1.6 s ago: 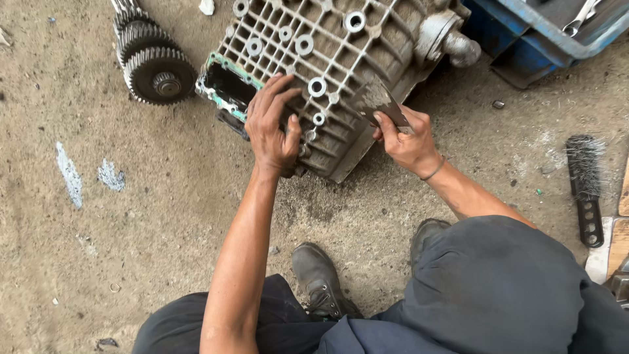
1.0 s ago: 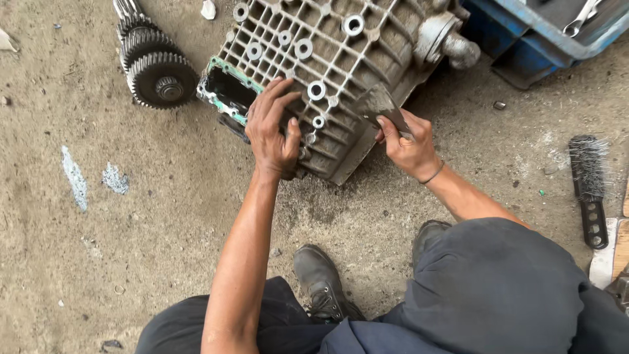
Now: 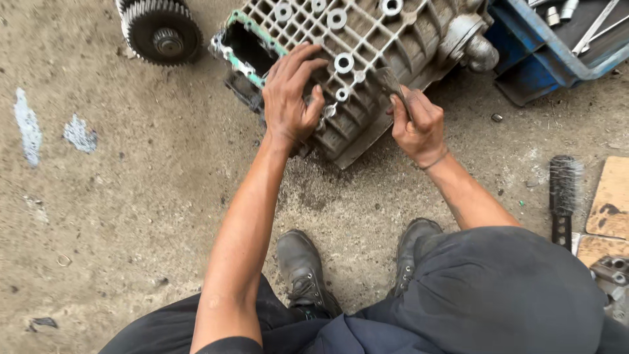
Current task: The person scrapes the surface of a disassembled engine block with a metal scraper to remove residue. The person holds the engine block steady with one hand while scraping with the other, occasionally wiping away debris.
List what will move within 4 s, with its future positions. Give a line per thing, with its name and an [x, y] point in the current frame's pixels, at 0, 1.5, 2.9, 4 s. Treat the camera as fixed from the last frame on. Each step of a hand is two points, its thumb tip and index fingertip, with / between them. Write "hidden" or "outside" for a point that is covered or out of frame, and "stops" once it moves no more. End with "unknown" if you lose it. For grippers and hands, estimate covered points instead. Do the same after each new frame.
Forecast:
flat metal scraper blade: [393, 90] [413, 90] [411, 90] [395, 92]
left hand: [317, 92]/[321, 67] [315, 89]/[320, 67] [316, 86]/[319, 60] [313, 81]/[309, 54]
right hand: [397, 103]/[394, 96] [402, 93]/[394, 98] [404, 101]/[403, 96] [390, 93]/[388, 80]

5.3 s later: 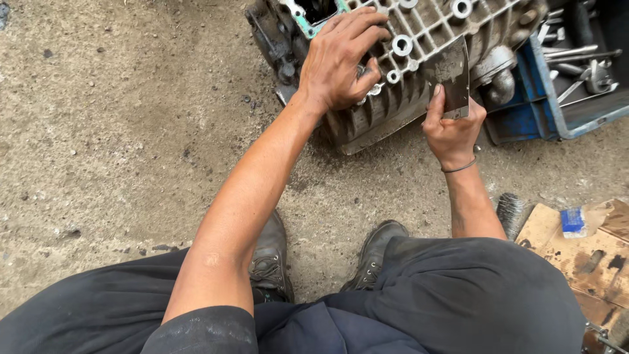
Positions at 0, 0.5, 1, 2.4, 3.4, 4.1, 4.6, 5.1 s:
flat metal scraper blade: [449, 77] [447, 83] [442, 83] [446, 82] [426, 87] [426, 97] [420, 121] [407, 111]
left hand: [367, 63]/[379, 36] [365, 66]/[379, 38] [366, 66]/[379, 38] [363, 68]/[378, 42] [376, 62]/[374, 45] [382, 63]/[376, 48] [371, 65]/[375, 47] [368, 68]/[374, 50]
right hand: [438, 87]/[433, 99] [433, 90]/[425, 97] [428, 94]/[418, 104] [435, 90]/[432, 102] [422, 98]/[426, 79] [430, 111]/[423, 106] [413, 117]/[403, 126] [406, 117]/[400, 121]

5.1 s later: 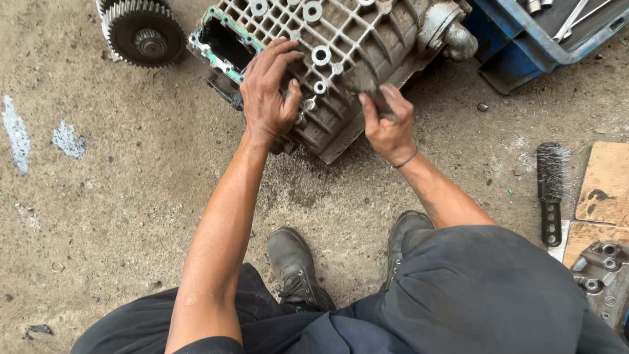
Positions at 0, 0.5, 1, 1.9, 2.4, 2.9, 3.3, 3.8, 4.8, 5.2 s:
flat metal scraper blade: [369, 88] [381, 88] [375, 94] [352, 111] [346, 131] [340, 111] [343, 117] [344, 133] [419, 99] [394, 85]
left hand: [293, 77]/[299, 57] [295, 75]/[300, 55] [294, 72]/[298, 54] [304, 75]/[305, 52] [304, 72]/[305, 53] [306, 70]/[310, 51] [307, 69]/[310, 50] [303, 67]/[310, 47] [337, 84]/[338, 40] [381, 87]/[378, 87]
right hand: [367, 96]/[368, 100] [365, 98]/[361, 101] [372, 105]/[370, 113] [343, 126]/[337, 126] [351, 136]/[347, 125] [347, 124]/[341, 115] [347, 123]/[345, 113] [347, 128]/[341, 114] [407, 118]/[406, 124] [394, 101]/[393, 97]

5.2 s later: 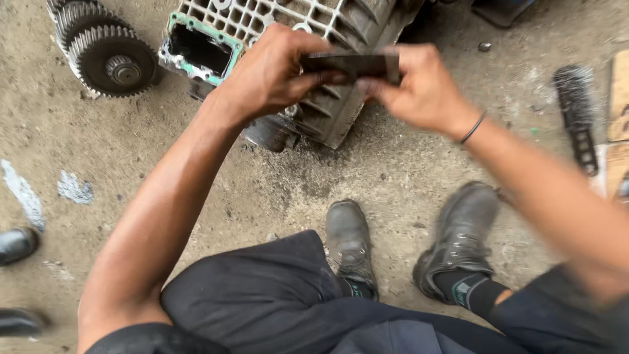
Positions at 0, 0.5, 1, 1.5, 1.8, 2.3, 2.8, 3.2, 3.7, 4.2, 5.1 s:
flat metal scraper blade: [352, 67] [348, 87] [341, 86] [342, 84] [343, 89] [343, 86] [339, 91] [341, 86] [342, 92] [340, 92] [343, 84]
left hand: [336, 74]/[334, 75] [328, 88]/[340, 70] [309, 76]/[325, 69] [314, 70]/[324, 63] [307, 75]/[323, 69] [310, 72]/[330, 64] [304, 77]/[322, 73] [305, 66]/[330, 60] [308, 71]/[325, 66] [300, 76]/[326, 65] [302, 77]/[315, 71]
right hand: [356, 85]/[356, 80] [367, 90]/[356, 83] [350, 77]/[342, 67] [341, 94]/[341, 86] [356, 91]/[347, 76] [357, 103]/[343, 84] [351, 102]/[346, 87] [350, 86]/[343, 81] [342, 91]/[341, 82] [354, 96]/[340, 82] [347, 88]/[340, 73]

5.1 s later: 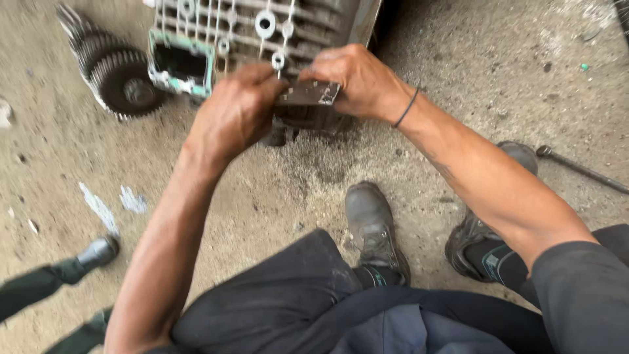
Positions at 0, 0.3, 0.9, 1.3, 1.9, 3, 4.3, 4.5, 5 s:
flat metal scraper blade: [309, 93] [307, 100] [304, 98] [305, 98] [314, 96] [310, 99] [324, 113] [323, 110] [322, 108]
left hand: [265, 99]/[274, 90] [264, 97]/[278, 88] [268, 104]/[276, 94] [275, 106]/[276, 101] [274, 104]/[281, 94] [272, 107]/[284, 102] [280, 107]/[291, 98] [275, 109]/[285, 104] [288, 100]/[294, 99]
right hand: [316, 94]/[301, 83] [321, 93]/[301, 88] [328, 97]/[302, 91] [312, 104]/[303, 92] [311, 97]/[301, 90] [318, 101]/[304, 99] [316, 109]/[307, 102] [314, 111]/[307, 105] [322, 106]/[313, 99]

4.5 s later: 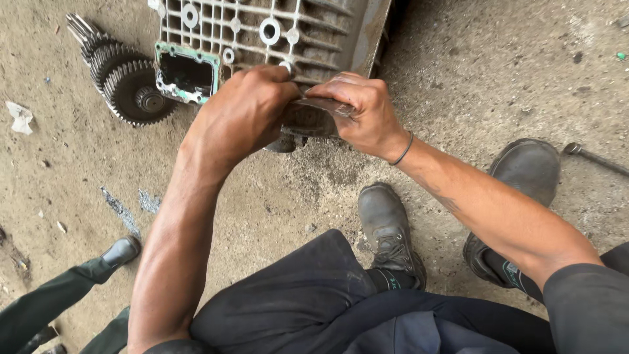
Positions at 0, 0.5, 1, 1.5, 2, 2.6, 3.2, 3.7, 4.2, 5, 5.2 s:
flat metal scraper blade: [325, 105] [324, 103] [308, 113] [304, 116] [324, 104] [317, 107] [319, 103] [310, 100] [316, 106] [308, 110] [329, 110]
left hand: [276, 105]/[286, 99] [290, 95]/[296, 95] [252, 87]/[262, 90] [263, 96]/[276, 99] [280, 106]/[284, 99] [264, 94]/[274, 96] [275, 106]/[282, 101] [251, 83]/[263, 88] [272, 106]/[283, 104] [270, 102]/[285, 99] [281, 105]/[294, 100]
right hand: [316, 107]/[309, 100] [325, 101]/[315, 94] [301, 102]/[292, 92] [302, 110]/[294, 102] [323, 103]/[312, 98] [303, 106]/[301, 93] [314, 106]/[310, 100] [297, 91]/[289, 88] [315, 104]/[309, 103] [313, 109]/[304, 100] [328, 110]/[322, 105]

